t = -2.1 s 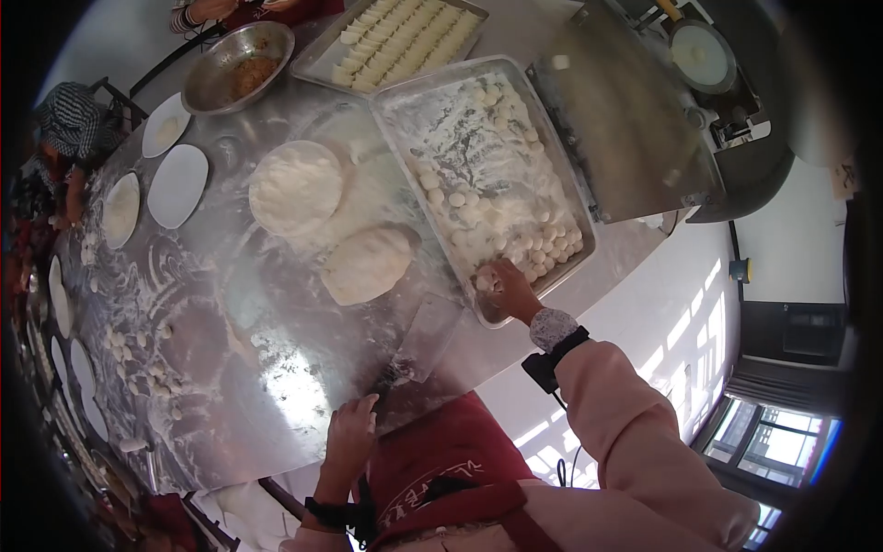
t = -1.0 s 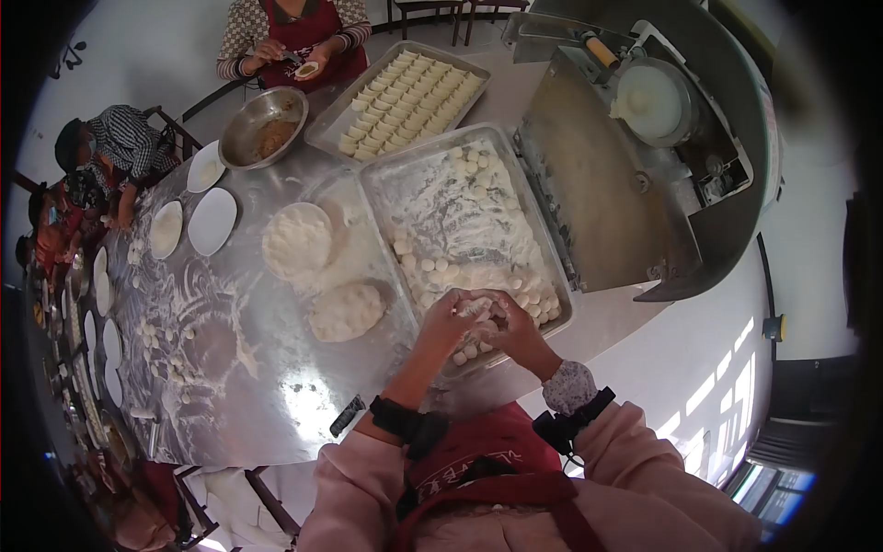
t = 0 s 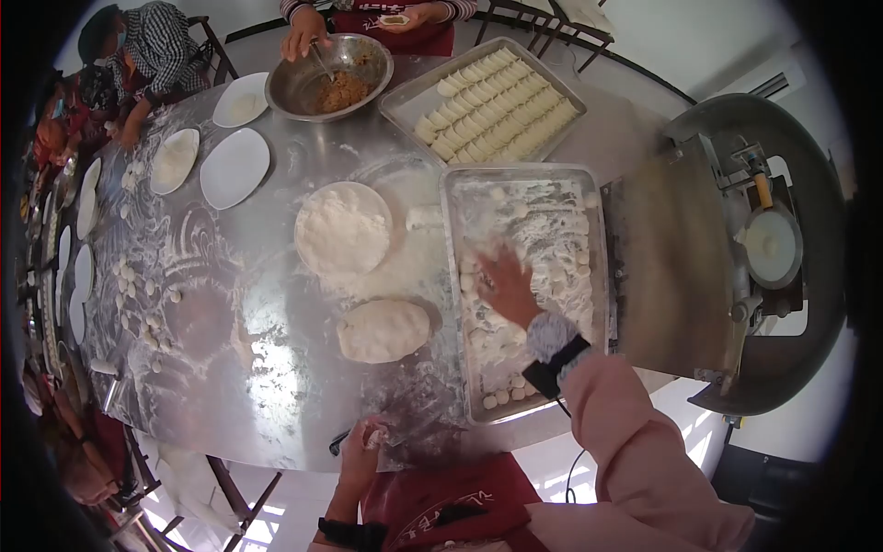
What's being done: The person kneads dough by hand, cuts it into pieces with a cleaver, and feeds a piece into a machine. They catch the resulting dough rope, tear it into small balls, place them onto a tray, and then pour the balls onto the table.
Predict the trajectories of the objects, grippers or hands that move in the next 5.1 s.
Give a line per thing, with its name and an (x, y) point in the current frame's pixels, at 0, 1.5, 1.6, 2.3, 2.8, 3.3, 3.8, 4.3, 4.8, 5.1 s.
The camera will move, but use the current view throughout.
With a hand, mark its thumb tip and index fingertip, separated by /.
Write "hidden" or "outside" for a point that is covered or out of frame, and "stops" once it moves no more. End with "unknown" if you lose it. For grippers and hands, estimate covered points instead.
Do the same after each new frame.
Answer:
batch of small dough balls: (521, 324) (527, 347) stops
left hand: (382, 433)/(378, 419) (398, 462)/(399, 448) (419, 472)/(420, 457) (507, 502)/(506, 491) (506, 514)/(501, 504) (507, 509)/(502, 499) (499, 512)/(495, 503) stops
right hand: (484, 286)/(489, 249) (618, 432)/(621, 423) (650, 421)/(654, 412) (775, 341)/(759, 333) (769, 325)/(759, 327) (767, 322)/(757, 318) stops

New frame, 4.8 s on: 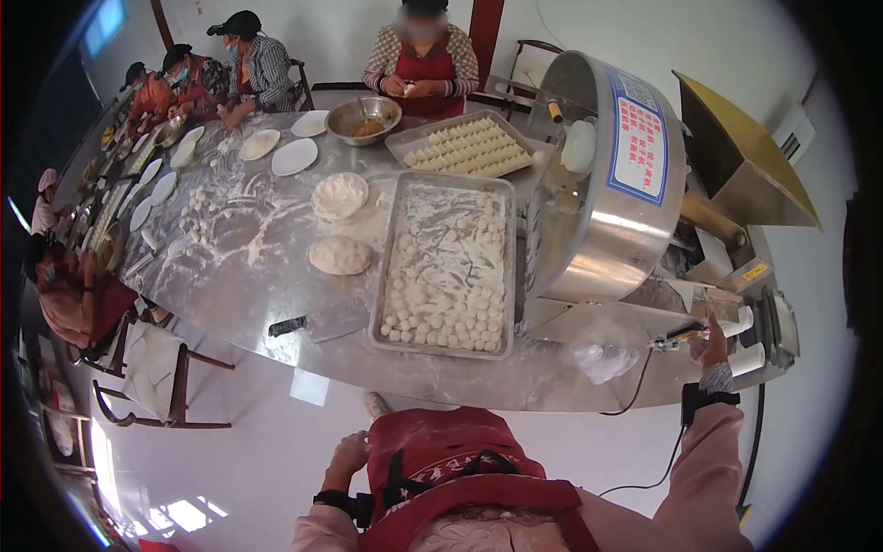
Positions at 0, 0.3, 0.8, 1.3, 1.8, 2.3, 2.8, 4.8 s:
batch of small dough balls: (443, 309) (443, 309) (443, 309) (443, 309) (443, 309) (443, 309) (443, 309) (450, 284)
left hand: (369, 444)/(369, 435) (371, 446)/(370, 437) (371, 452)/(370, 443) (373, 455)/(371, 445) (375, 456)/(373, 447) (376, 456)/(373, 448) (371, 451)/(372, 443) (412, 277)/(421, 269)
right hand: (713, 308)/(703, 319) (713, 309)/(702, 322) (712, 310)/(704, 319) (714, 309)/(705, 321) (714, 308)/(706, 322) (715, 309)/(706, 320) (712, 310)/(704, 321) (684, 365)/(686, 361)

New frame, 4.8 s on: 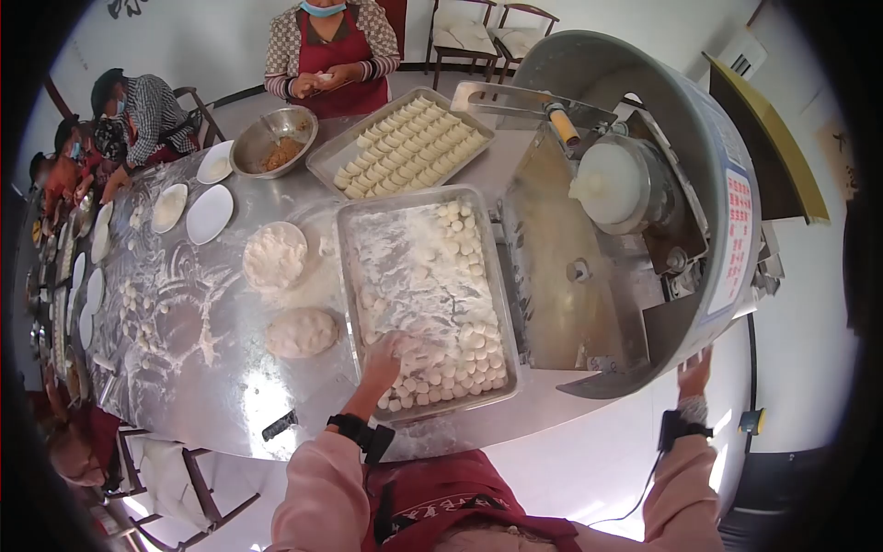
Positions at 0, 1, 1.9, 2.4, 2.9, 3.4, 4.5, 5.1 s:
large floured metal tray: (428, 301) (428, 301) (424, 302) (425, 301) (372, 321) (300, 340) (198, 422) (195, 422)
batch of small dough balls: (444, 352) (386, 322) (423, 322) (424, 330) (361, 358) (275, 363) (183, 442) (167, 412)
left hand: (394, 348)/(401, 335) (246, 386)/(250, 379) (427, 270)/(438, 246) (359, 211)/(367, 189) (272, 255)/(273, 244) (178, 378)/(175, 380) (142, 468)/(142, 473) (138, 460)/(139, 462)
right hand: (697, 354)/(696, 344) (421, 307)/(425, 279) (468, 394)/(470, 382) (448, 413)/(447, 413) (461, 407)/(460, 402) (438, 355)/(448, 335) (235, 381)/(251, 377) (214, 370)/(231, 366)

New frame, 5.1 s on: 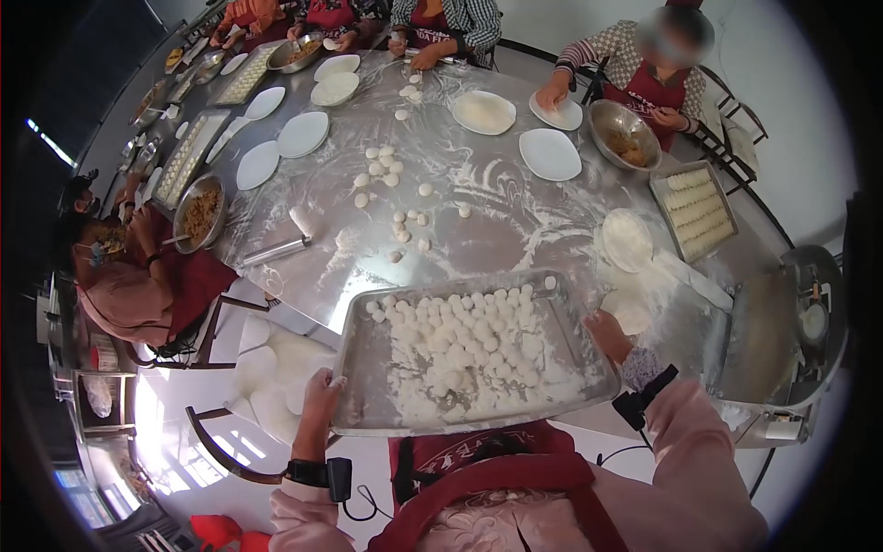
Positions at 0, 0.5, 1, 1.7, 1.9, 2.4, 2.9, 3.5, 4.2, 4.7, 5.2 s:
large floured metal tray: (469, 355) (448, 292) (426, 257) (420, 261) (429, 274) (446, 312) (573, 321) (658, 337) (697, 332) (690, 325) (690, 325)
batch of small dough balls: (465, 338) (445, 277) (437, 266) (436, 280) (443, 260) stops
left hand: (342, 380)/(335, 381) (323, 317)/(325, 313) (298, 250)/(313, 254) (302, 264)/(318, 273) (309, 272)/(324, 280) (312, 287)/(329, 290) (416, 341)/(406, 298) (692, 246)/(711, 210) (465, 401)/(478, 372) (400, 446)/(401, 430) (311, 442)/(312, 428)
right hand: (583, 318)/(590, 319) (564, 258)/(568, 249) (565, 239)/(561, 238) (577, 266)/(570, 263) (585, 280)/(575, 277) (593, 303)/(591, 302) (669, 346)/(673, 336) (647, 437)/(644, 430) (650, 408)/(663, 396) (663, 408)/(662, 415) (562, 446)/(559, 444)

